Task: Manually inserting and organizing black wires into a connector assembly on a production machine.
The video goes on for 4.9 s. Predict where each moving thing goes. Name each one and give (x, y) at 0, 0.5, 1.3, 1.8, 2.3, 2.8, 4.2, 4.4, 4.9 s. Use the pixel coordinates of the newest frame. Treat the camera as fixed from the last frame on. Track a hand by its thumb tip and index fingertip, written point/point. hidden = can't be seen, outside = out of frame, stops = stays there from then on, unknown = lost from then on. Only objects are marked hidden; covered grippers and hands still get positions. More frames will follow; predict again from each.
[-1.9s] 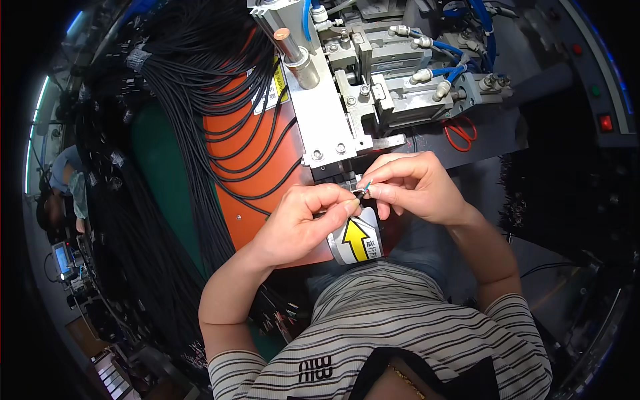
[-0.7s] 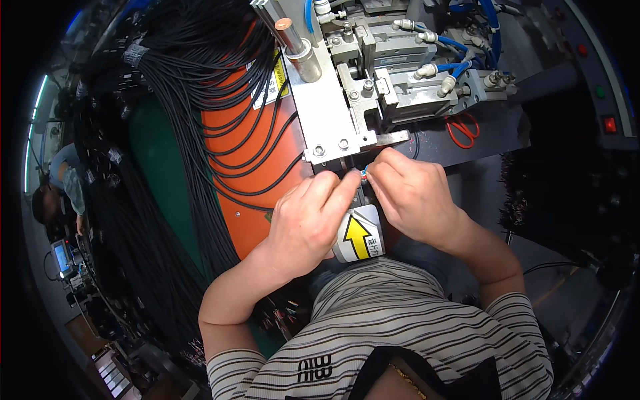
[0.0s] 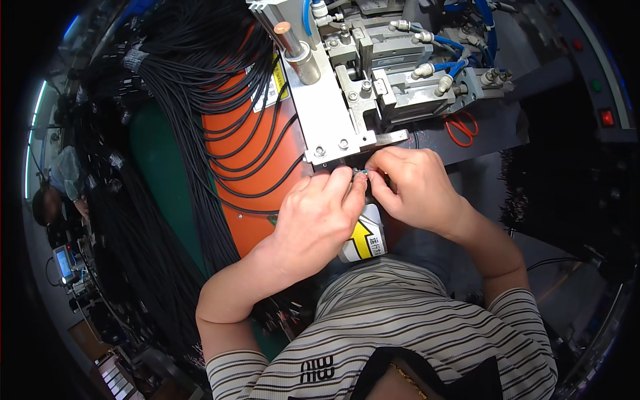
black cable with stripped end: (260, 212) (247, 208) (260, 187) stops
large bundle of black cables with metal plugs: (205, 25) (205, 25) (207, 11) (212, 11) (208, 18) (183, 22) stops
small bunch of black cables with metal plugs: hidden (237, 56) (237, 56) (237, 56) (237, 56) (254, 34) (194, 20) (213, 27) (220, 31)
left hand: (347, 212)/(363, 178) (318, 211)/(328, 188) (264, 11)/outside outside (211, 3)/outside outside outside (140, 4)/(132, 7) (143, 80)/(116, 79)
right hand: (372, 178)/(373, 167) (374, 176)/(377, 173) (306, 248)/(306, 238) (316, 252)/(316, 243) (308, 246)/(307, 235) (304, 247)/(304, 237) unknown

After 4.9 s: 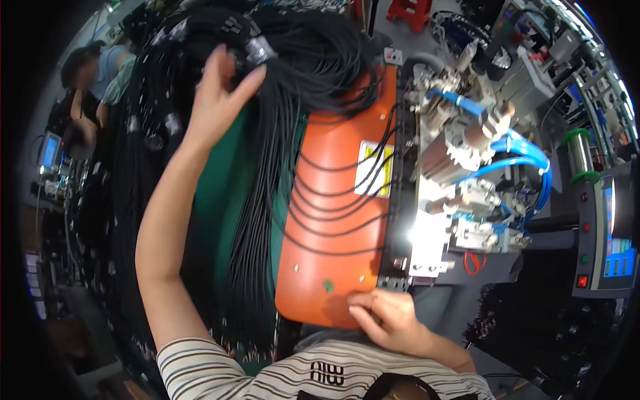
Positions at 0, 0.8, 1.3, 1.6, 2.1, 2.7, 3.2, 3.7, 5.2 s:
bunch of black cables with colored wire ends: (262, 190) (247, 225) (254, 241) (274, 249) (307, 280) (318, 243) (317, 251) (337, 257) (342, 259)
left hand: (256, 78)/(224, 49) (264, 187)/(247, 158) (271, 175)/(271, 165) (292, 142)/(287, 150) (297, 171)/(279, 151) (389, 288)/(393, 280) (393, 296)/(390, 296) (390, 297)/(394, 288) (388, 308)/(391, 299)
right hand: (353, 307)/(355, 302) (269, 290)/(275, 253) (244, 256)/(264, 220) (259, 241)/(266, 233) (386, 326)/(358, 323) (433, 308)/(429, 283) (434, 280)/(431, 265) (414, 285)/(408, 284) (411, 291)/(402, 289)

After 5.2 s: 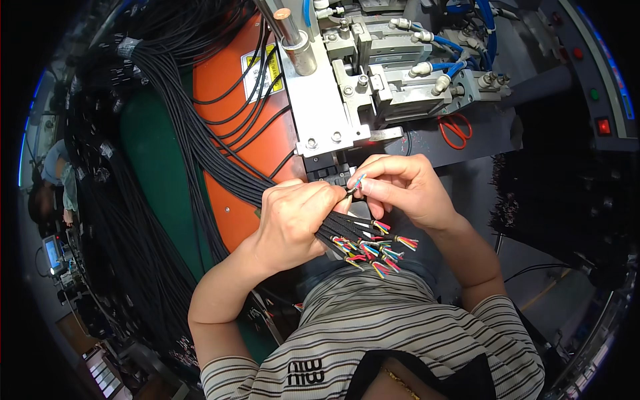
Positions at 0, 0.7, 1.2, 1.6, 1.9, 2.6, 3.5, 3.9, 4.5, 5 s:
left hand: (345, 216)/(338, 204) (331, 208)/(341, 177) (319, 217)/(339, 175) (322, 215)/(340, 173) (330, 208)/(356, 176) (293, 207)/(312, 180) (346, 205)/(337, 202) (344, 217)/(342, 197) (346, 214)/(342, 198) (337, 221)/(334, 213)
right hand: (362, 185)/(351, 186) (368, 179)/(375, 178) (367, 176)/(371, 175) (367, 177)/(371, 175) (367, 176)/(371, 172) (367, 171)/(370, 169) (367, 183)/(363, 169) (358, 191)/(355, 180) (368, 181)/(350, 169) (367, 195)/(353, 185)

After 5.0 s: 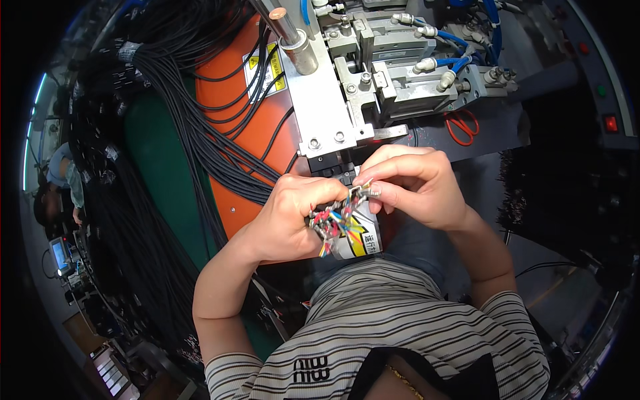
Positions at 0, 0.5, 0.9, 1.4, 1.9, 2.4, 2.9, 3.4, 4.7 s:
bunch of black cables with colored wire ends: (232, 170) (233, 170) (233, 173) (234, 175) (235, 173) (234, 173) (219, 184) (227, 178) (231, 179)
left hand: (340, 221)/(337, 213) (349, 223)/(343, 207) (344, 214)/(344, 199) (339, 222)/(353, 176) (345, 201)/(353, 175) (344, 200)/(354, 172) (302, 206)/(315, 176) (337, 198)/(337, 176) (345, 214)/(345, 199)
right hand: (371, 194)/(356, 184) (371, 190)/(368, 183) (370, 188)/(375, 181) (368, 176)/(377, 175) (369, 174)/(373, 172) (368, 170)/(371, 167) (373, 178)/(371, 169) (363, 173)/(361, 164) (372, 189)/(358, 184)

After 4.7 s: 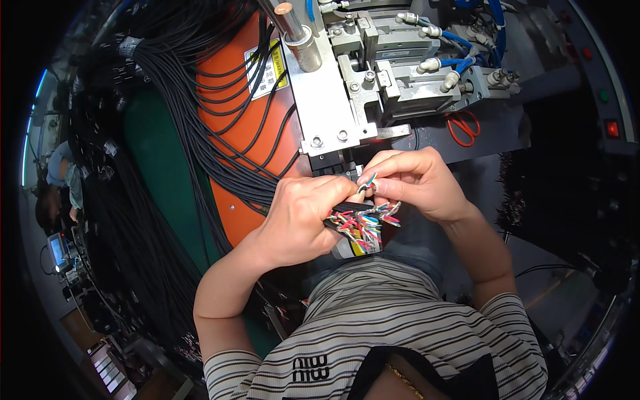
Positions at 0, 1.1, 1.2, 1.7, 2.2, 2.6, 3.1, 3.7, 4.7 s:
left hand: (347, 212)/(347, 197) (355, 205)/(348, 198) (349, 203)/(351, 184) (330, 213)/(351, 173) (336, 216)/(358, 172) (338, 203)/(355, 167) (311, 201)/(332, 174) (341, 211)/(345, 181) (354, 202)/(349, 191)
right hand: (375, 188)/(360, 182) (374, 182)/(374, 178) (376, 181)/(380, 178) (375, 178)/(377, 175) (374, 178)/(373, 168) (374, 177)/(369, 160) (371, 170)/(374, 164) (366, 183)/(356, 168) (367, 189)/(359, 186)

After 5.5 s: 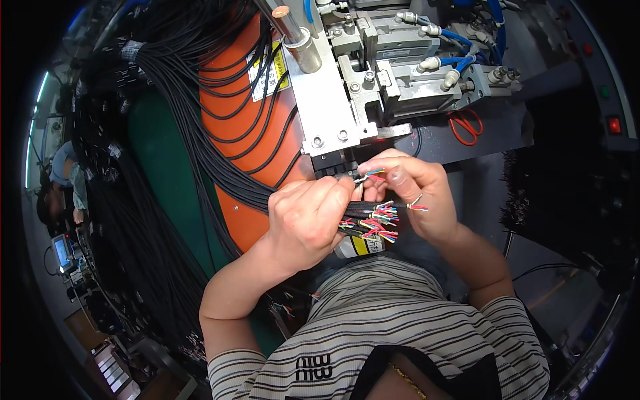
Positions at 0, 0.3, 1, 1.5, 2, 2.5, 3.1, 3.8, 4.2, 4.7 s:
bunch of black cables with colored wire ends: (236, 182) (234, 181) (235, 185) (235, 185) (235, 184) (225, 190) (228, 188) (233, 190) stops
left hand: (348, 206)/(346, 186) (356, 207)/(352, 191) (335, 208)/(350, 169) (343, 207)/(360, 175) (346, 200)/(356, 171) (314, 205)/(329, 174) (323, 207)/(339, 177) (340, 209)/(356, 182) (349, 205)/(348, 188) (347, 206)/(349, 185)
right hand: (381, 174)/(361, 160) (375, 183)/(359, 176) (375, 175)/(379, 173) (376, 176)/(377, 169) (374, 172)/(374, 166) (372, 171)/(371, 166) (379, 195)/(363, 180) (379, 173)/(367, 167) (364, 189)/(359, 159) (375, 180)/(354, 174)

